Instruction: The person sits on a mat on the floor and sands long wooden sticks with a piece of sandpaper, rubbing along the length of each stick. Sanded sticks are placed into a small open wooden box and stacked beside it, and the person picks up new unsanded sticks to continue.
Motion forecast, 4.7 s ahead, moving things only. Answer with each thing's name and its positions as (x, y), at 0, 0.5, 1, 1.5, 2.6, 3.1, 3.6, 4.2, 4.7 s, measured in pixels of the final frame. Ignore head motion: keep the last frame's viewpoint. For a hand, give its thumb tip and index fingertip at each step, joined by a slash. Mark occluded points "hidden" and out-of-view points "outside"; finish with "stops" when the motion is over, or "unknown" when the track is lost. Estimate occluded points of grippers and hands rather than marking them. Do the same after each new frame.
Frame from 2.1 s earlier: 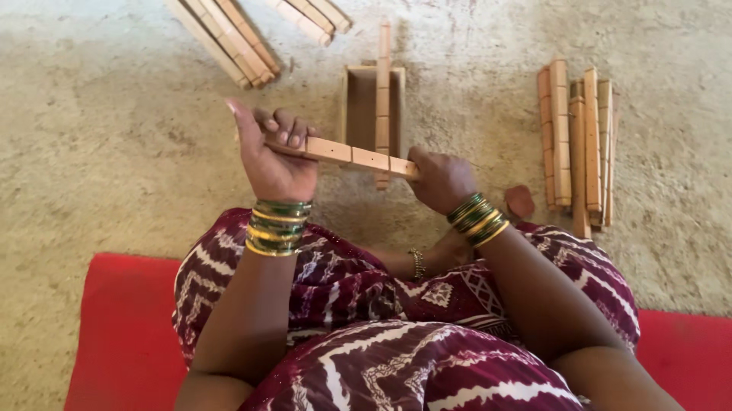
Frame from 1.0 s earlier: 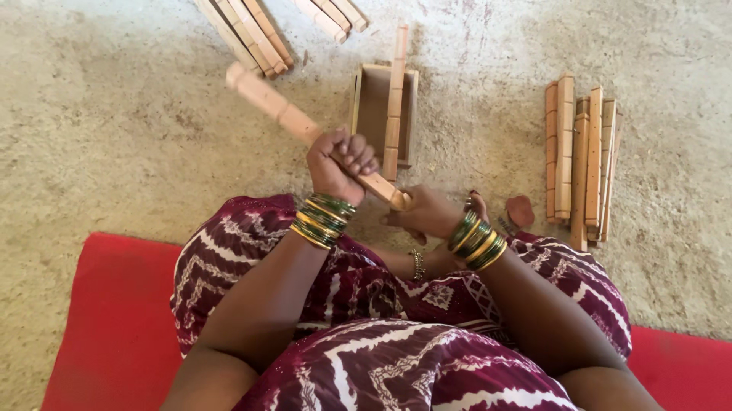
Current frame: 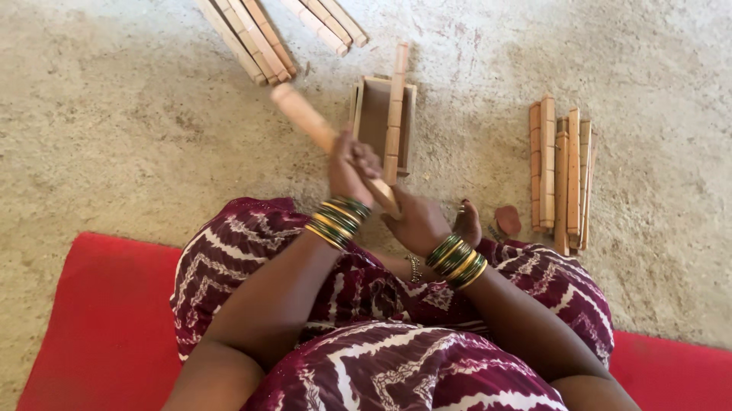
notched wooden stick: (340, 151) (350, 167) (358, 165) (354, 155) (471, 125) (509, 164) (494, 209) (489, 194) (468, 151)
left hand: (348, 124)/(351, 154) (327, 113)/(329, 136) (369, 130)/(370, 151) (330, 113)/(355, 132) (448, 233)/(442, 227) (463, 243)/(450, 241) (460, 251)/(453, 268) (463, 232)/(468, 238) (438, 221)/(435, 204)
right hand: (383, 215)/(390, 191) (404, 224)/(410, 212) (401, 224)/(412, 200) (396, 238)/(387, 241) (473, 161)/(457, 167) (514, 133)/(508, 142) (584, 88)/(583, 101) (532, 122)/(530, 132) (441, 162)/(452, 149)

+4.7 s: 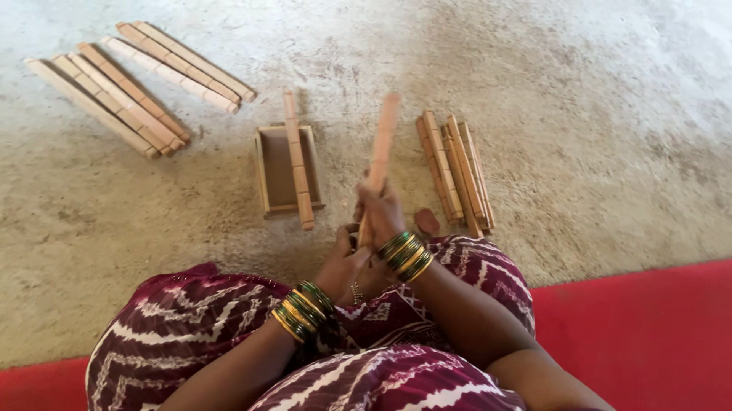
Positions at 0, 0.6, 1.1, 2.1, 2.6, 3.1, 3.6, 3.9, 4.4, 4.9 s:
notched wooden stick: (377, 171) (437, 137) (451, 154) (458, 163) stops
piece of sandpaper: hidden hidden hidden (373, 219) (361, 212) (348, 213) (346, 220) (375, 202) (366, 210) (388, 189)
left hand: (372, 241)/(366, 226) (367, 247)/(367, 237) (357, 260)/(360, 250) (374, 233)/(367, 228) (362, 221)/(355, 208) (350, 212)/(352, 198) (330, 203)/(327, 192) (318, 206)/(288, 193) (300, 181)/(308, 187) (307, 194)/(303, 191)
right hand: (358, 186)/(365, 172) (426, 169)/(436, 164) (446, 164)/(463, 163) (370, 214)/(360, 198) (371, 207)/(371, 190) (358, 225)/(343, 196) (357, 217)/(355, 215) (375, 200)/(371, 192) (368, 213)/(362, 199) (391, 196)/(379, 178)

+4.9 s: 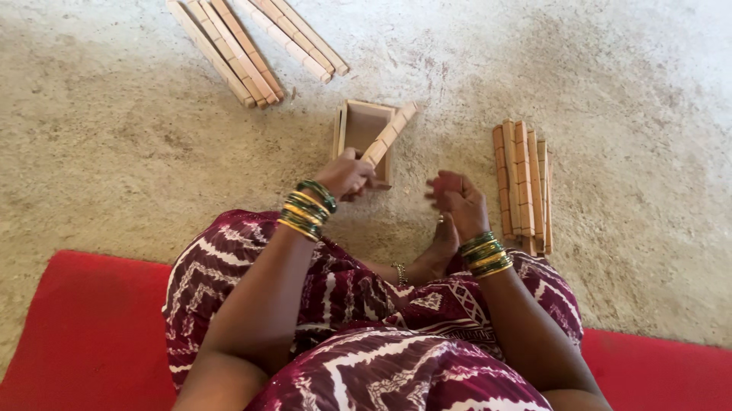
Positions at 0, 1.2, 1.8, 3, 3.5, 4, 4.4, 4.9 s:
notched wooden stick: (379, 146) (403, 198) (349, 174) (342, 165) (347, 160) (347, 160) (330, 158) (324, 161)
piece of sandpaper: (447, 186) (465, 181) hidden hidden hidden hidden hidden hidden
left hand: (371, 171)/(367, 168) (376, 213)/(390, 204) (284, 111)/(287, 124) (353, 137)/(342, 161) (369, 151)/(355, 169) (361, 151)/(351, 166) (338, 136)/(327, 155) (332, 137)/(333, 155)
right hand: (448, 193)/(441, 173) (460, 180)/(459, 184) (412, 209)/(422, 207) (385, 253)/(384, 234) (384, 263)/(374, 240) (391, 262)/(380, 245) (395, 230)/(408, 211) (404, 212)/(414, 199)

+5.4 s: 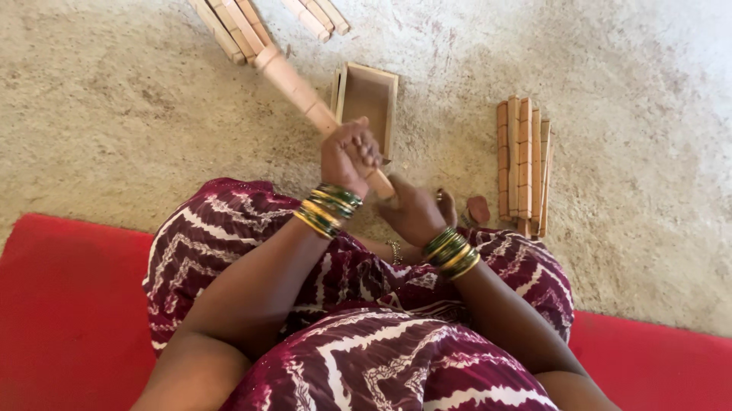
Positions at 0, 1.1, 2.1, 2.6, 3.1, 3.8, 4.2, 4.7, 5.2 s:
notched wooden stick: (328, 124) (328, 131) (420, 218) (453, 203) (435, 149) (542, 152) (536, 166) stops
piece of sandpaper: (391, 200) hidden hidden hidden hidden hidden (515, 146) (423, 168) (390, 194)
left hand: (363, 119)/(352, 140) (317, 102)/(335, 119) (423, 185)/(430, 201) (439, 218)/(448, 234) (412, 203)/(408, 207) (389, 203)/(388, 219) (400, 232)/(398, 227) (397, 237)/(382, 240) (398, 204)/(388, 196)
right hand: (380, 208)/(387, 188) (377, 213)/(385, 208) (457, 123)/(441, 133) (516, 126)/(509, 133) (428, 136)/(423, 140) (529, 152)/(546, 142) (507, 145)/(505, 143) (429, 160)/(413, 147) (395, 198)/(394, 182)

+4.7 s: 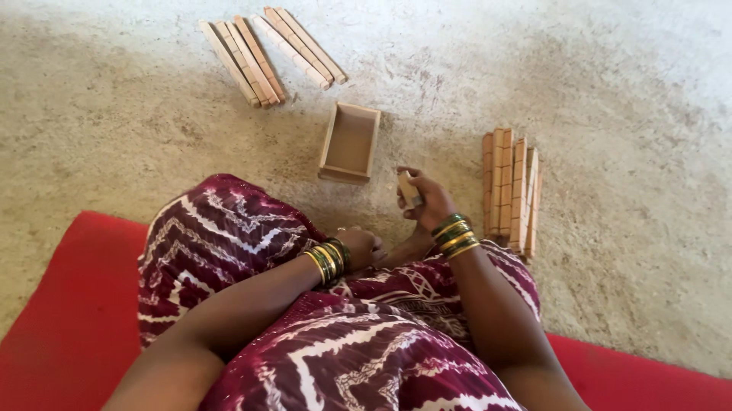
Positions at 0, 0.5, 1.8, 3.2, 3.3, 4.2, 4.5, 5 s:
piece of sandpaper: (408, 188) (379, 212) hidden (407, 177) (409, 175) (390, 159) (351, 165) (384, 160)
small open wooden box: (350, 143) (350, 143) (353, 148) (364, 163) (362, 160) (361, 148) stops
left hand: (383, 252)/(372, 256) (384, 220)/(377, 214) (343, 166)/(321, 154) (336, 156)/(346, 157) (330, 156)/(340, 154) (328, 137)/(339, 157) (321, 138)/(338, 155) (320, 132)/(333, 130)
right hand: (412, 180)/(399, 170) (383, 216)/(384, 202) (384, 185)/(381, 169) (411, 171)/(404, 163) (410, 171)/(403, 164) (395, 162)/(393, 148) (362, 185)/(350, 161) (392, 174)/(381, 154)

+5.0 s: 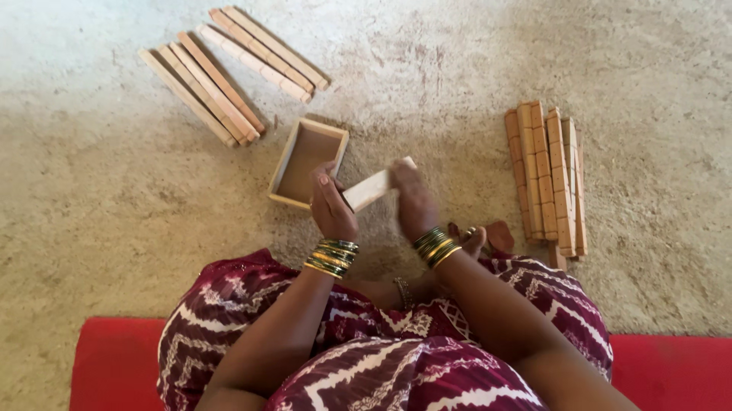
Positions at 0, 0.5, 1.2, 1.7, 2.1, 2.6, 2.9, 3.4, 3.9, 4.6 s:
piece of sandpaper: (397, 174) (408, 165) (375, 196) (398, 171) (417, 170) (401, 180) (367, 194) (391, 175) (430, 162) (427, 161)
small open wooden box: (375, 186) (374, 183) (389, 177) (379, 188) (385, 184) (404, 182) (399, 177) (391, 180) (389, 187) (400, 178)
left hand: (321, 175)/(333, 162) (354, 178)/(355, 173) (384, 190)/(382, 192) (339, 172)/(363, 201) (354, 169)/(367, 194) (386, 193)/(396, 194) (342, 174)/(362, 174) (353, 170)/(361, 199) (375, 190)/(372, 191) (392, 203)/(398, 190)
right hand: (408, 187)/(392, 168) (416, 176)/(408, 156) (390, 201)/(384, 182) (420, 193)/(396, 169) (423, 181)/(411, 159) (417, 181)/(402, 169) (392, 211)/(370, 190) (418, 195)/(391, 172) (432, 171)/(424, 152) (435, 167)/(423, 158)

